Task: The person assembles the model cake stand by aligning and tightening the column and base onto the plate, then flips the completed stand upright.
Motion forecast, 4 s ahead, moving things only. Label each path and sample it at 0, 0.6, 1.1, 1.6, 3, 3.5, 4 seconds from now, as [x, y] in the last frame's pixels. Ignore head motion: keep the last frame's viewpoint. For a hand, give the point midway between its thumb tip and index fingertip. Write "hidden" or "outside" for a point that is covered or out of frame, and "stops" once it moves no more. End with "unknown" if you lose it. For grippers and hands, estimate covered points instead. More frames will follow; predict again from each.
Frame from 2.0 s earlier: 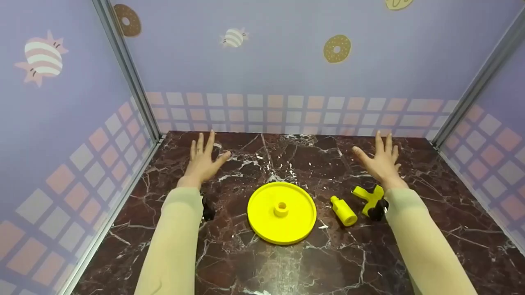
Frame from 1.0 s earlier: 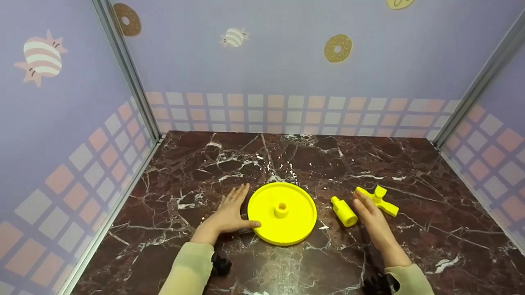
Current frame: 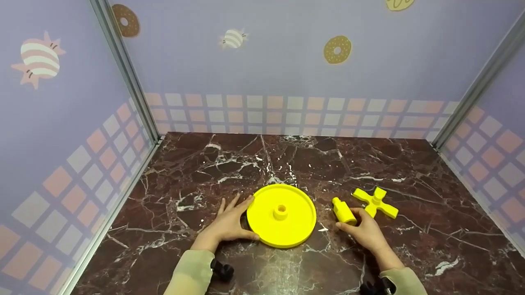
yellow cylindrical column: [344, 211] [342, 211] [342, 210] [343, 197] [294, 195] [288, 197] [283, 203]
right hand: [339, 214] [341, 212] [344, 210] [345, 197] [296, 184] [286, 187] [280, 192]

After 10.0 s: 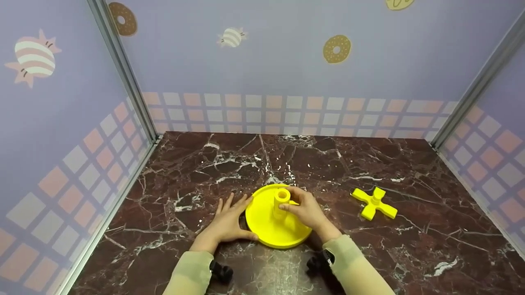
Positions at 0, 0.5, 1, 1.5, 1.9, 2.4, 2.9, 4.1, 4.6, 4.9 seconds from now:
yellow cross-shaped base: [374, 203] [374, 203] [374, 203] [374, 203] [374, 203] [373, 203] [366, 197] [322, 190] [305, 186] [295, 186]
right hand: [276, 194] [279, 191] [319, 184] [370, 180] [381, 191] [377, 202] [370, 196] [329, 185] [314, 181] [306, 182]

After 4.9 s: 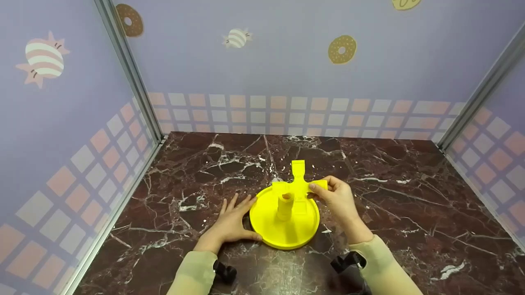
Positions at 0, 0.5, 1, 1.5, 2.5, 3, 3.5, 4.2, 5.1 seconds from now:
yellow cross-shaped base: [299, 187] [293, 189] [287, 191] stops
right hand: [310, 183] [302, 184] [295, 187] [295, 184] [293, 194] [287, 184] [287, 189] [290, 188] [290, 195]

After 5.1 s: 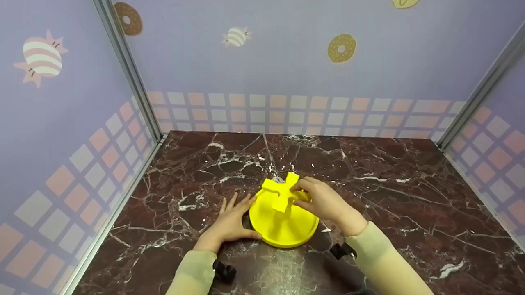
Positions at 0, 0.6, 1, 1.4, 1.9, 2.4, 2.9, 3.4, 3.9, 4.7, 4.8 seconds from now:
right hand: [289, 194] [287, 189] [293, 185] [295, 197] [295, 190] [294, 182] [296, 199] [297, 191] [292, 185] [292, 190] [291, 190]

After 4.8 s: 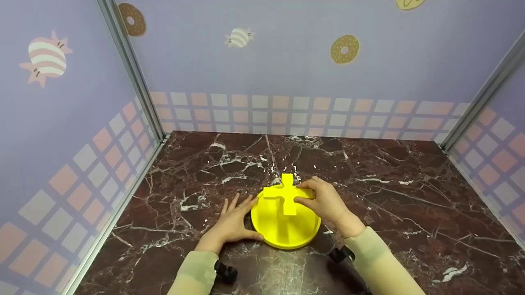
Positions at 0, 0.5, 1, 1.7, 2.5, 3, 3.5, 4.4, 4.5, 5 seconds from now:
yellow round plate: [285, 217] [285, 217] [285, 217] [285, 217] [285, 217] [285, 216] [286, 210] [290, 193] [290, 193] [286, 187]
yellow cylindrical column: [285, 209] [285, 209] [285, 209] [285, 209] [285, 209] [285, 208] [288, 197] [289, 174] [288, 173] hidden
yellow cross-shaped base: [289, 193] [288, 192] [288, 193] [289, 193] [289, 193] [289, 193] [292, 180] [289, 158] [289, 158] [285, 150]
right hand: [293, 191] [293, 192] [293, 192] [306, 191] [312, 216] [310, 214] [310, 213] [319, 191] stops

